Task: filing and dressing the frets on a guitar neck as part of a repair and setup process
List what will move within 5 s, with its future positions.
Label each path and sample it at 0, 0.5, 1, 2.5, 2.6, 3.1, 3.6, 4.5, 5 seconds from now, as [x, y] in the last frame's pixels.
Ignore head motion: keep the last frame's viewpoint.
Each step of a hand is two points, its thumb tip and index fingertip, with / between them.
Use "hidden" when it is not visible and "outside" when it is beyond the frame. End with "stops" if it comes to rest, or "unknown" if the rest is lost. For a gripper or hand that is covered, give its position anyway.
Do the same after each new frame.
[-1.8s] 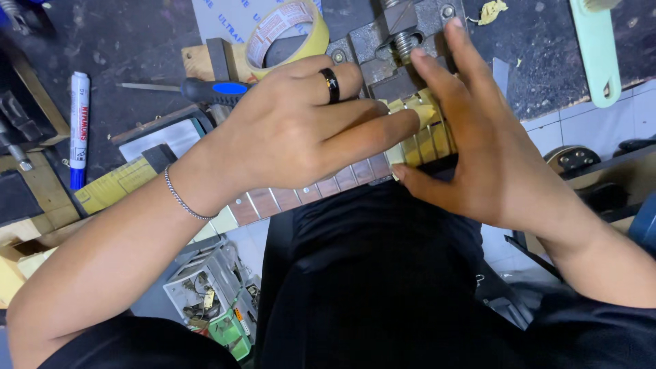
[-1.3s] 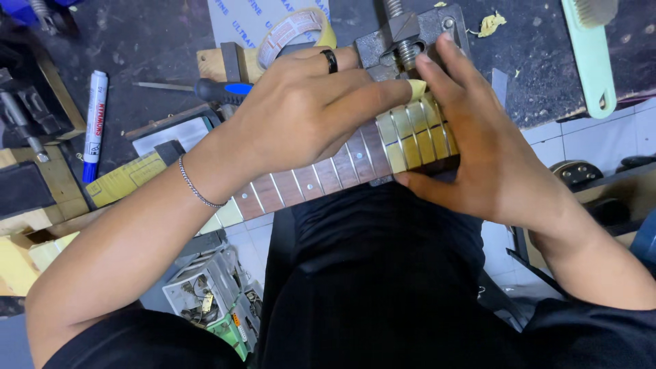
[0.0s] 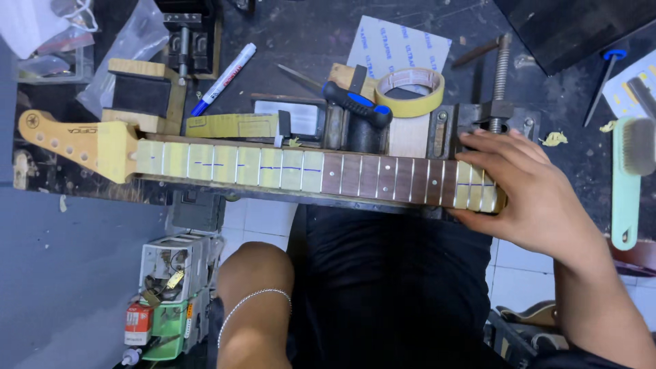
right hand: [456, 214]/[460, 157] [444, 207]/[456, 160] [445, 218]/[461, 160] [516, 171]/[519, 170] [538, 165]/[539, 167] [561, 158]/[560, 150] [543, 179]/[537, 166] [516, 172]/[511, 168] [520, 174]/[514, 170]

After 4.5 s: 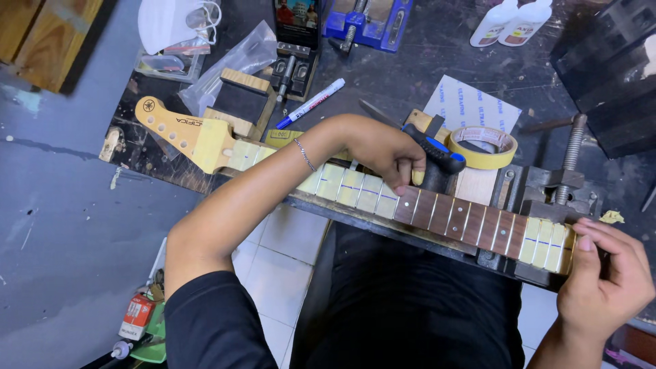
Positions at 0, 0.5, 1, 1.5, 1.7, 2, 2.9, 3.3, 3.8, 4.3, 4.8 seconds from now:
yellow masking tape strip with blue line: [387, 201] [388, 202] [389, 200] [388, 201] [389, 201] [390, 202] hidden hidden hidden [497, 244] [510, 244]
left hand: [400, 196]/[407, 182] [399, 191]/[405, 176] [404, 179]/[410, 170] [399, 186]/[412, 172] [400, 185]/[411, 172] [400, 184]/[402, 166] [390, 255]/[383, 259] [385, 274]/[377, 279] [434, 273]/[439, 284] [525, 222]/[548, 212] [527, 216]/[560, 197]
right hand: [588, 232]/[582, 228] [592, 235]/[585, 231] [591, 237]/[584, 231] [591, 239]/[582, 232] [592, 240]/[584, 232] [594, 239]/[585, 235] [374, 252]/[376, 207] [373, 261]/[370, 252] [422, 275]/[415, 273] [488, 263]/[518, 244] [515, 262]/[544, 246]

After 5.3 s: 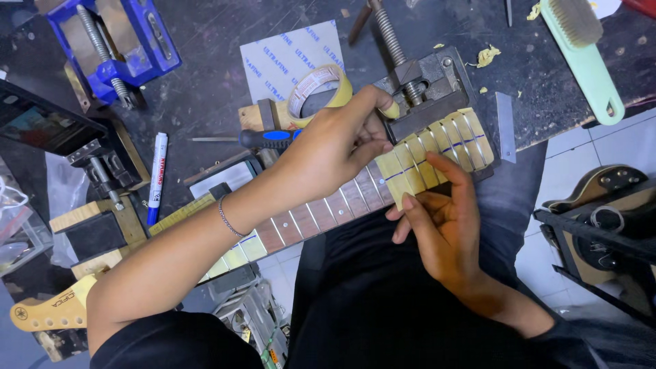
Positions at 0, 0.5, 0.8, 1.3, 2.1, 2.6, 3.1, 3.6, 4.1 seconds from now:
left hand: [389, 146]/[387, 117] [386, 143]/[386, 117] [387, 143]/[383, 122] [390, 145]/[378, 129] [386, 140]/[376, 124] [387, 136]/[378, 115] [390, 149]/[383, 132] [385, 145]/[392, 122] [396, 159]/[390, 123]

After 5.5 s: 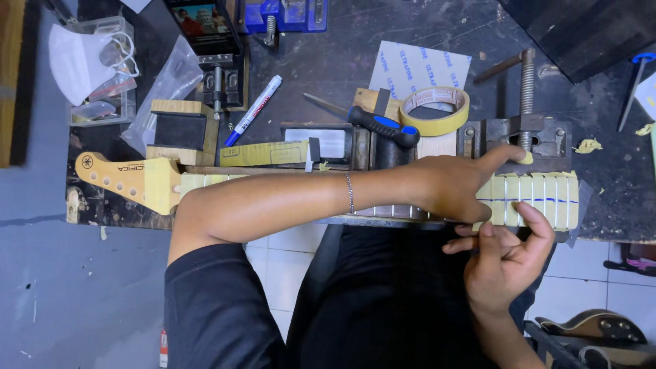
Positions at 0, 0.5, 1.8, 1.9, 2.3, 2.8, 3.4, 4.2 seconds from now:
left hand: [481, 214]/[519, 161] [488, 231]/[518, 162] [494, 195]/[514, 156] [495, 183]/[510, 151] [486, 170]/[505, 140] [493, 174]/[500, 140] [490, 169]/[497, 140] [490, 168]/[501, 146]
right hand: [490, 223]/[518, 207] [495, 227]/[519, 208] [502, 239]/[526, 206] [503, 249]/[533, 206] [537, 227]/[589, 176] [486, 221]/[535, 140] [488, 219]/[534, 142] [491, 184]/[532, 119]

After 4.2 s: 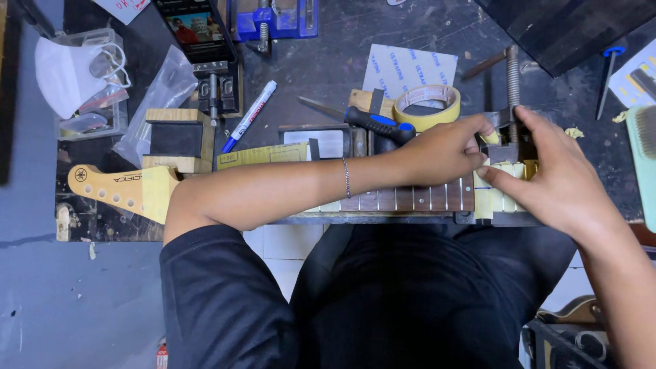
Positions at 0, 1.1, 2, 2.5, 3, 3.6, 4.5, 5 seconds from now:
left hand: [483, 158]/[492, 137] [490, 141]/[488, 148] [501, 138]/[490, 152] [502, 133]/[482, 149] [495, 137]/[483, 152] [497, 138]/[479, 155] [496, 142]/[486, 154] [495, 152]/[489, 159]
right hand: [487, 172]/[520, 109] [489, 175]/[519, 100] [492, 171]/[523, 100] [486, 223]/[513, 127] [489, 222]/[521, 134] [486, 216]/[520, 135] [486, 169]/[520, 101] [486, 224]/[512, 121]

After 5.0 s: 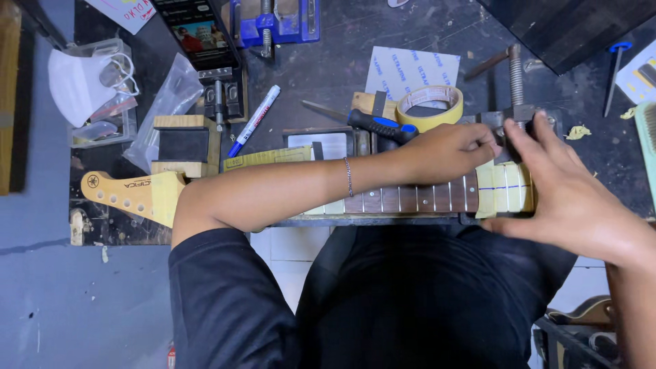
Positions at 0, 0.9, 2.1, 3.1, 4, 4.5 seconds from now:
flat steel cutter blade: hidden [581, 192] [581, 192] [583, 192] [545, 211] [512, 197]
left hand: [498, 149]/[493, 157] [495, 187]/[491, 137] [495, 207]/[506, 140] [490, 162]/[505, 142] [486, 160]/[499, 144] [483, 157]/[490, 146]
right hand: [491, 222]/[515, 118] [481, 229]/[461, 220] [576, 268]/[554, 268] [574, 218]/[611, 197] [552, 244]/[576, 213] [514, 234]/[517, 202]

